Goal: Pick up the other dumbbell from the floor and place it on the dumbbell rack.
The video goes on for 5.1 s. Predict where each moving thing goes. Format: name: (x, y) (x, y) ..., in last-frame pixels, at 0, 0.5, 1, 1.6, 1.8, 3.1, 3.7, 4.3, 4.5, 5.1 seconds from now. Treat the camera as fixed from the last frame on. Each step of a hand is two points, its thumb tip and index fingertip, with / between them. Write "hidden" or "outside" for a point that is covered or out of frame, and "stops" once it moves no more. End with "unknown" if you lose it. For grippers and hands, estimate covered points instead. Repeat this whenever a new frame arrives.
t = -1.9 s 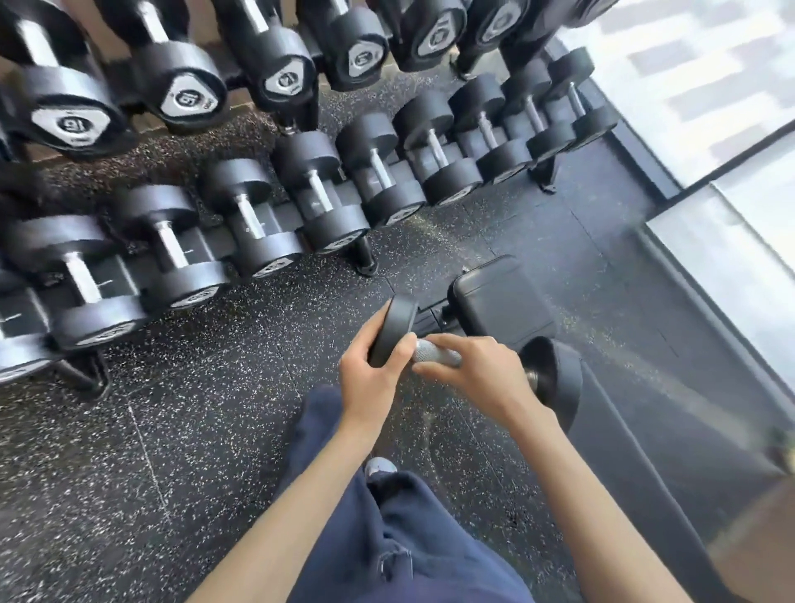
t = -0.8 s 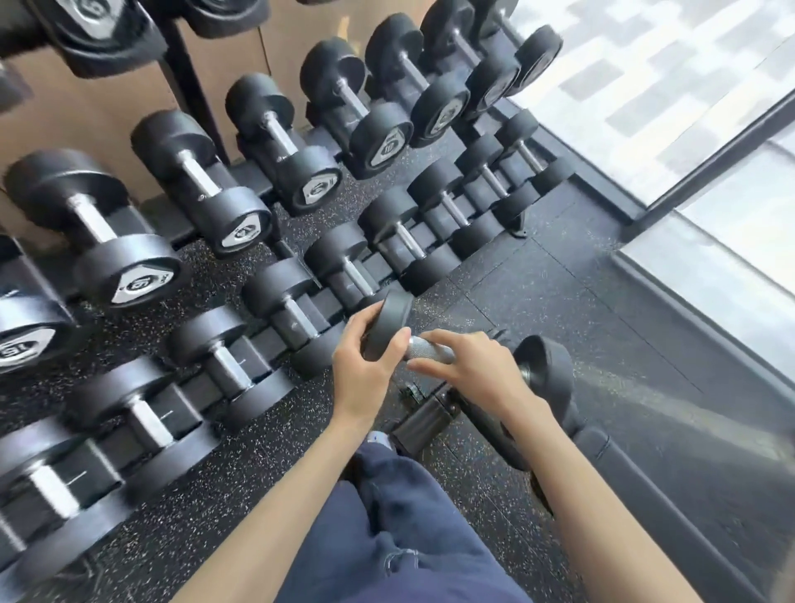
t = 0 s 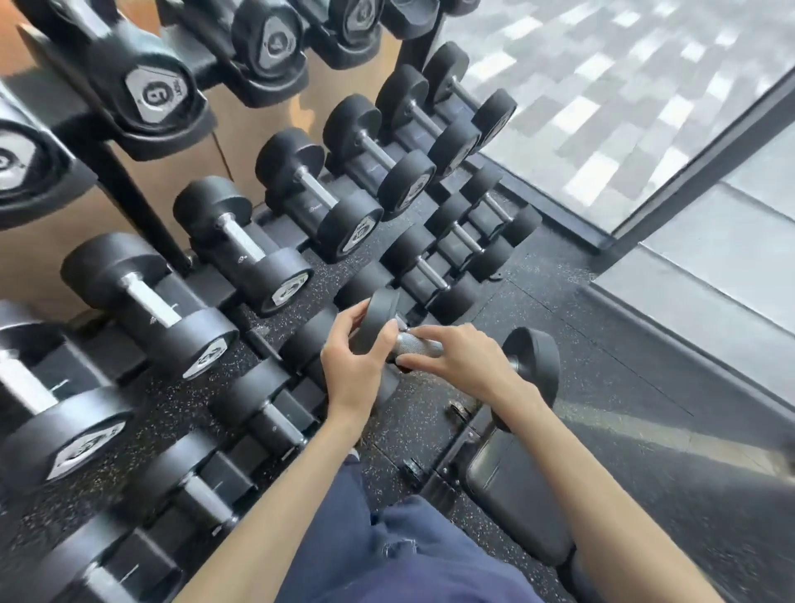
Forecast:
black dumbbell marked 2: (457, 353) (436, 279) (438, 215) (521, 139) (522, 128) (588, 101) (662, 72) (600, 12) outside outside
left hand: (392, 322)/(377, 302) (375, 242)/(362, 227) (389, 183)/(375, 172) (490, 106)/(471, 110) (493, 93)/(471, 101) (562, 79)/(549, 74) (648, 46)/(633, 47) outside outside outside
right hand: (393, 359)/(402, 334) (376, 279)/(388, 263) (391, 218)/(396, 210) (486, 147)/(481, 144) (490, 134)/(482, 132) (560, 108)/(549, 109) (635, 88)/(622, 89) (591, 19)/(570, 18) (580, 2)/(560, 3) outside

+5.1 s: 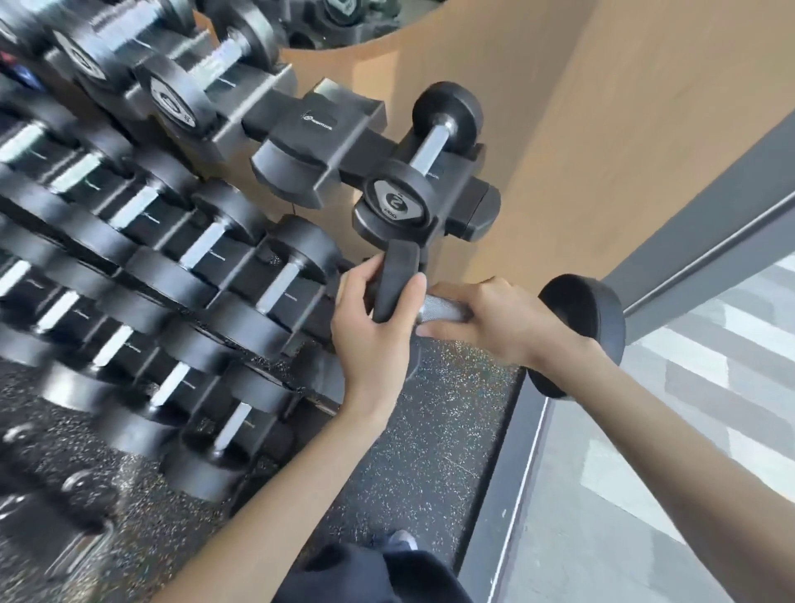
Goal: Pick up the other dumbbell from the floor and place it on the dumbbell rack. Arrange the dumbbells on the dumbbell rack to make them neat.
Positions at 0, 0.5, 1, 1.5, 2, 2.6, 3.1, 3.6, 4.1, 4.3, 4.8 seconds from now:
black dumbbell marked 2: (482, 315) (447, 172) (363, 70) (331, 98) (318, 106) stops
left hand: (420, 275)/(397, 257) (383, 149)/(360, 142) (306, 59)/(289, 55) (284, 99)/(265, 117) (277, 105)/(260, 125) (288, 129)/(262, 123) (321, 182)/(299, 148) (366, 338)/(356, 307) (276, 398)/(275, 356) (243, 367)/(253, 325) (295, 289)/(312, 251)
right hand: (420, 332)/(419, 301) (400, 200)/(401, 179) (335, 99)/(324, 91) (319, 125)/(310, 126) (305, 132)/(304, 132) (309, 120)/(293, 108) (395, 104)/(386, 75) (465, 280)/(462, 246) (409, 382)/(408, 336) (377, 398)/(385, 350) (398, 323)/(417, 280)

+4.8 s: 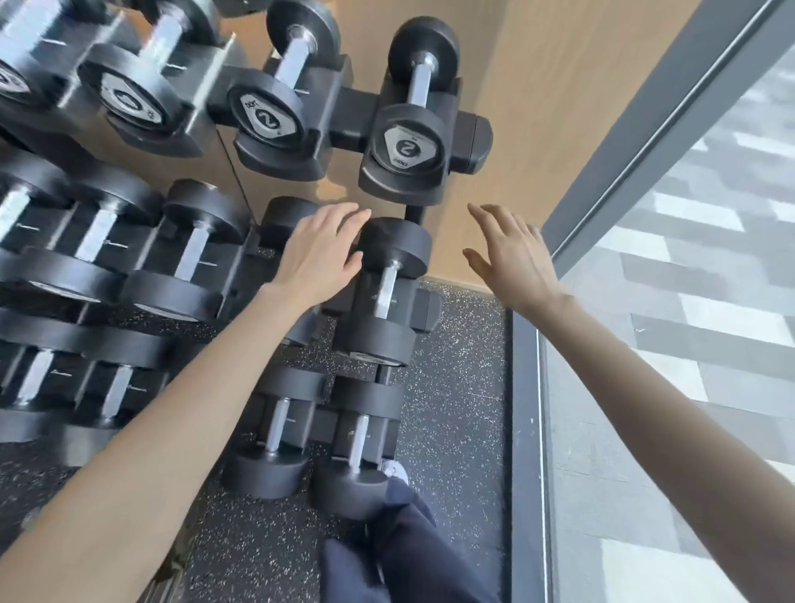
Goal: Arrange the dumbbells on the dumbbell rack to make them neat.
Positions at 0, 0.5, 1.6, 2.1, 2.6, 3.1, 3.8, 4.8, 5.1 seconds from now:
left hand: (355, 250)/(360, 209) (386, 143)/(392, 99) (388, 138)/(386, 114) (383, 149)/(380, 115) (386, 145)/(381, 121) (384, 154)/(381, 138) (287, 197)/(285, 157) (228, 147)/(217, 94) (248, 129)/(236, 80)
right hand: (469, 250)/(475, 206) (435, 153)/(437, 117) (430, 154)/(438, 131) (428, 162)/(438, 144) (423, 155)/(437, 142) (432, 148)/(441, 132) (387, 229)/(393, 179) (293, 139)/(295, 89) (287, 107)/(289, 73)

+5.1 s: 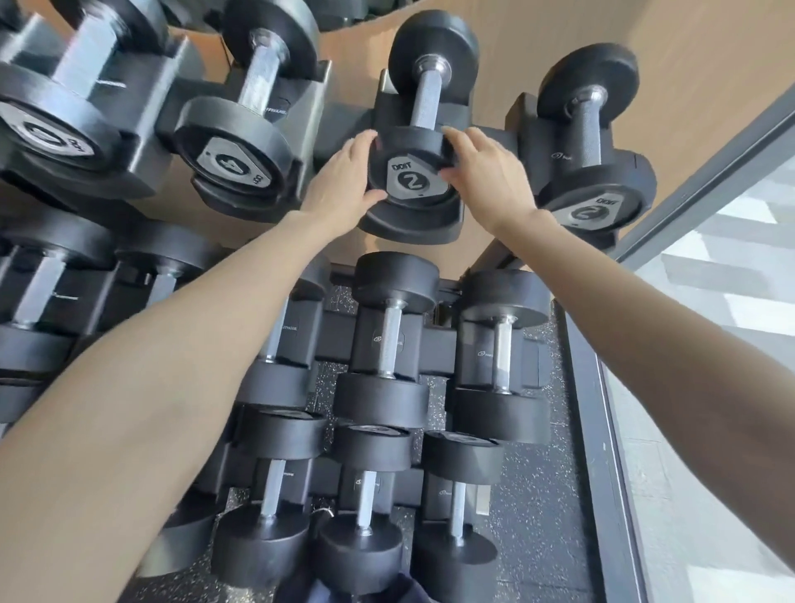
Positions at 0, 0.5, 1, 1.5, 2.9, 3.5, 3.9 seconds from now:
black dumbbell marked 4: (256, 85) (256, 85) (256, 85) (256, 85) (235, 78) (232, 74) (243, 76)
left hand: (382, 193)/(368, 131) (381, 170)/(398, 125) (306, 217)/(301, 174) (169, 368)/(160, 318) (213, 162)/(185, 114) (199, 145)/(198, 114) (218, 162)/(214, 129)
right hand: (446, 167)/(448, 124) (453, 191)/(462, 164) (438, 237)/(456, 187) (335, 358)/(344, 304) (261, 160)/(256, 104) (251, 178)/(256, 120) (253, 168)/(269, 116)

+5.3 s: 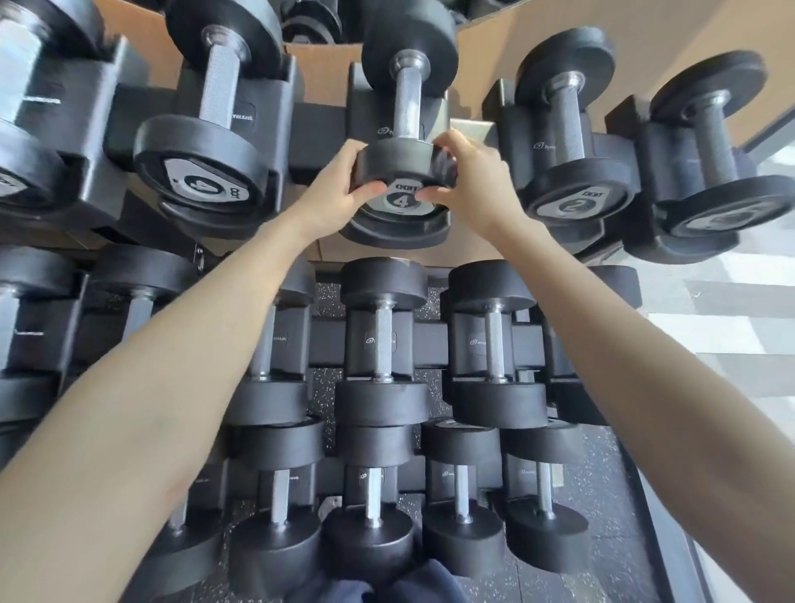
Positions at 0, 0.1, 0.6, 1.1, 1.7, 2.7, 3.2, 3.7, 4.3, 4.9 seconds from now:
black dumbbell marked 4: (220, 90) (220, 90) (220, 90) (220, 90) (220, 90) (220, 90) (217, 89) (210, 85) (212, 83) (198, 80)
left hand: (382, 184)/(374, 164) (381, 184)/(373, 163) (379, 189)/(370, 166) (340, 236)/(340, 182) (254, 422)/(237, 362) (104, 253)/(101, 187) (172, 203)/(152, 113) (187, 176)/(156, 116) (193, 175)/(182, 105) (175, 181)/(142, 132)
right hand: (417, 194)/(434, 148) (415, 194)/(431, 148) (415, 195)/(427, 146) (443, 240)/(458, 171) (371, 385)/(376, 320) (227, 248)/(237, 183) (245, 203)/(253, 126) (241, 194)/(245, 145) (227, 189)/(218, 117) (219, 176)/(207, 114)

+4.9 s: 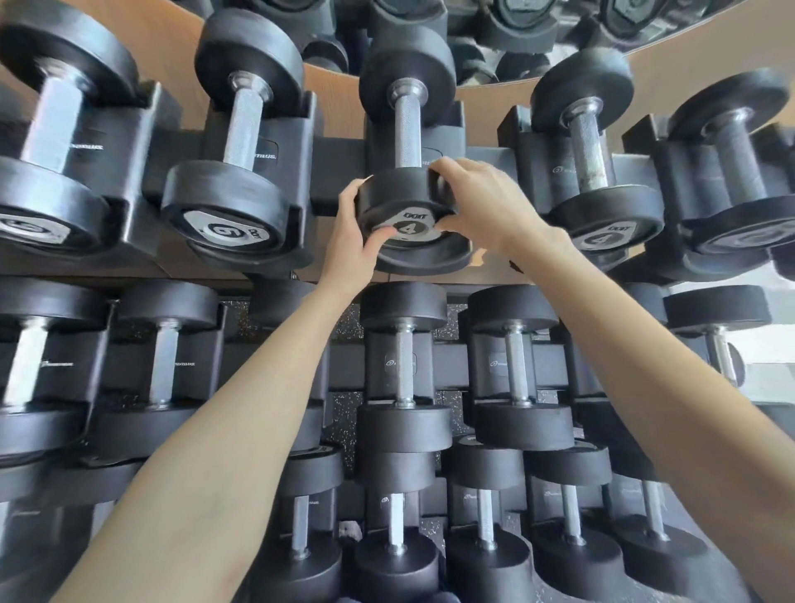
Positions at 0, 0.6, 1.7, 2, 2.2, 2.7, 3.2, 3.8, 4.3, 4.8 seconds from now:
black dumbbell marked 4: (407, 134) (425, 140) stops
left hand: (392, 227)/(363, 184) (405, 216)/(404, 168) (367, 260)/(359, 213) (321, 355)/(305, 297) (289, 398)/(270, 342) (202, 410)/(184, 351) (170, 266)/(159, 201) (192, 209)/(196, 149) (185, 220)/(168, 164) (203, 224)/(188, 162)
right hand: (440, 223)/(436, 168) (445, 236)/(464, 194) (462, 271)/(465, 207) (428, 344)/(432, 283) (396, 377)/(393, 314) (309, 374)/(300, 315) (260, 260)/(268, 205) (267, 245)/(279, 195) (266, 228)/(247, 163) (256, 236)/(266, 168)

